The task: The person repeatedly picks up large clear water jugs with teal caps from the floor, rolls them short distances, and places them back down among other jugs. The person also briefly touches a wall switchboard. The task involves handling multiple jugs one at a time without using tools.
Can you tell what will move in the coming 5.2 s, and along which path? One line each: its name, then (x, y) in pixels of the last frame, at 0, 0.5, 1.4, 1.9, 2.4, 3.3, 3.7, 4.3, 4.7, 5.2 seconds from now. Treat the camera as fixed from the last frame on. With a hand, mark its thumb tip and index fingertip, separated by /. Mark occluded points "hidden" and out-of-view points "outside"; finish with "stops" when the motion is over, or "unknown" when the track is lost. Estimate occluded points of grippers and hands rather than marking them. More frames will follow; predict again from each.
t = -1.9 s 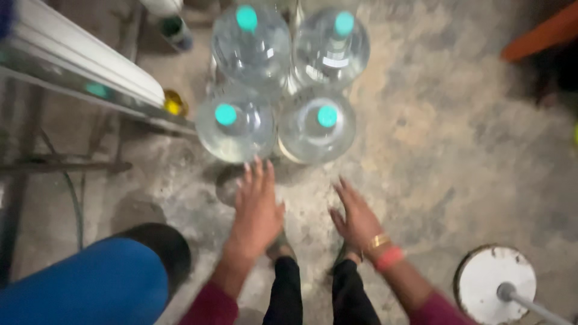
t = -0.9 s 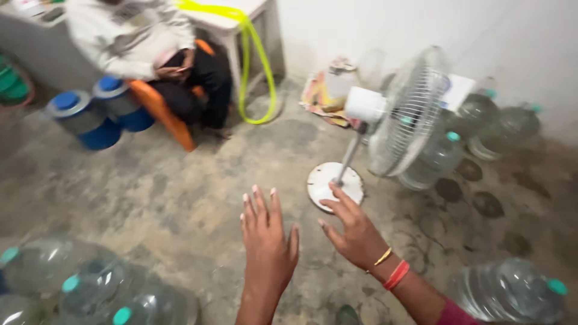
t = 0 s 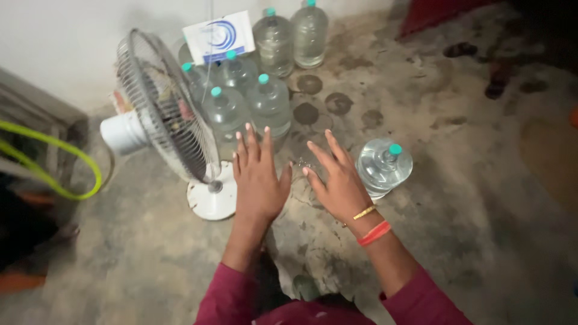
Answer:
left hand: (289, 166)/(264, 129) (284, 128)/(273, 95) (346, 60)/(332, 35) (346, 38)/(334, 15) (324, 4)/outside outside (319, 1)/outside outside (310, 5)/(292, 11) (322, 15)/(309, 25)
right hand: (306, 172)/(310, 142) (290, 138)/(288, 112) (350, 61)/(347, 42) (351, 34)/(346, 19) outside outside outside outside outside (293, 18)/(278, 10)

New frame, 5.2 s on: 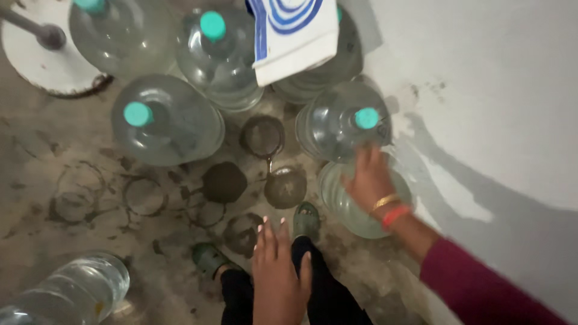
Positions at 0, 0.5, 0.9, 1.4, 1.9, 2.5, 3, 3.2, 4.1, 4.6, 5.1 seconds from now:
clear water jug with teal cap, marked BN: (343, 123) (338, 123) (328, 135) (316, 153) (293, 169) (247, 199) (227, 202) (221, 196) hidden hidden hidden
left hand: (306, 255)/(281, 220) (289, 253)/(268, 225) (288, 248)/(267, 219) (272, 249)/(252, 220) (254, 279)/(237, 246) (242, 279)/(221, 251) (224, 289)/(203, 261) (217, 297)/(194, 267) (342, 318)/(382, 231) unknown
right hand: (339, 171)/(360, 133) (343, 121)/(355, 107) (323, 147)/(330, 132) (302, 165)/(299, 169) (291, 229)/(298, 226) (266, 246)/(260, 221) (233, 243)/(227, 235) (223, 222)/(213, 214) outside unknown

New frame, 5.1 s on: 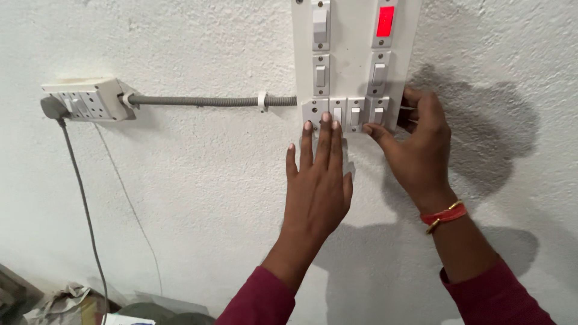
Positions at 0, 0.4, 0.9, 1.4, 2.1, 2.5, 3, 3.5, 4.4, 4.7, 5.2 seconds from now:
left hand: (345, 174)/(333, 125) (341, 170)/(334, 125) (336, 165)/(332, 119) (234, 316)/(204, 285) outside outside outside outside outside outside outside
right hand: (364, 125)/(400, 93) (362, 127)/(398, 100) (356, 154)/(400, 105) (253, 308)/(253, 272) outside outside outside outside outside outside outside

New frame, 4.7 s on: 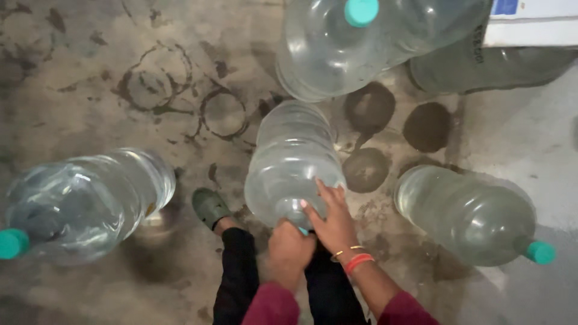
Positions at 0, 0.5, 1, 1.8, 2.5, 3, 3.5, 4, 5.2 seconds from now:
clear water jug with teal cap, marked BN: (294, 164) (234, 160) (159, 151) (143, 112) (152, 109) (116, 53) outside outside outside
left hand: (310, 231)/(294, 229) (236, 224)/(244, 225) (159, 202)/(188, 188) (47, 184)/(35, 172) (57, 190)/(45, 179) (54, 195)/(47, 190) (67, 200)/(60, 196) (91, 182)/(79, 175) outside
right hand: (303, 204)/(318, 178) (239, 222)/(244, 196) (145, 215)/(147, 196) (182, 99)/(139, 115) (169, 98)/(146, 105) (140, 9)/(147, 2) outside outside outside

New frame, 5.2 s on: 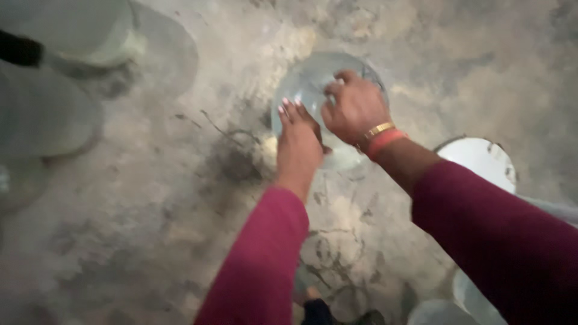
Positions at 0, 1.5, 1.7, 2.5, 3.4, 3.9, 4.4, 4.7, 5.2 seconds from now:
clear water jug with teal cap, marked BN: (327, 108) (323, 127) (322, 131) (328, 118) (358, 78) (385, 13) outside outside outside
left hand: (332, 150)/(298, 97) (316, 175)/(289, 134) (315, 177)/(287, 135) (306, 156)/(289, 124) (318, 181)/(308, 143) (302, 175)/(285, 138) (288, 154)/(268, 129) (273, 146)/(255, 123) (309, 68)/(297, 38)
right hand: (327, 102)/(327, 91) (369, 175)/(373, 139) (386, 190)/(398, 178) (324, 139)/(311, 110) (434, 88)/(438, 81) (450, 6)/(467, 0) outside outside outside

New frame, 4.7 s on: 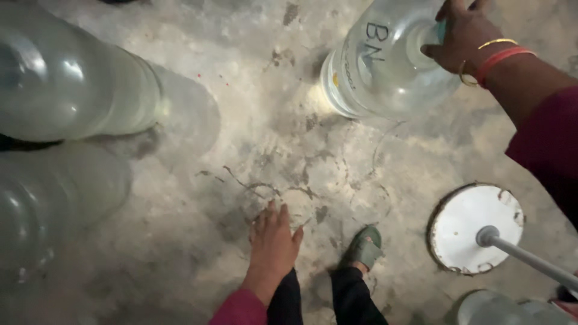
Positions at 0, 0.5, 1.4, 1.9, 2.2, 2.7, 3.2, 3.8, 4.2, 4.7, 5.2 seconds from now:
clear water jug with teal cap, marked BN: (390, 61) (394, 54) (393, 58) (396, 60) (393, 62) (398, 64) (421, 56) outside outside outside outside
left hand: (301, 229)/(283, 204) (337, 171)/(325, 138) (352, 142)/(340, 92) (349, 132)/(347, 96) (366, 128)/(360, 93) (397, 130)/(390, 91) (460, 133)/(457, 98) (479, 50)/(473, 13) (439, 40)/(431, 6) (371, 50)/(364, 57) outside/(392, 1)
right hand: (417, 52)/(439, 2) (411, 60)/(442, 6) (404, 72)/(405, 56) (414, 67)/(412, 49) (412, 72)/(415, 65) (398, 96)/(407, 60) (455, 98)/(458, 89) (464, 31)/(473, 38) outside outside outside

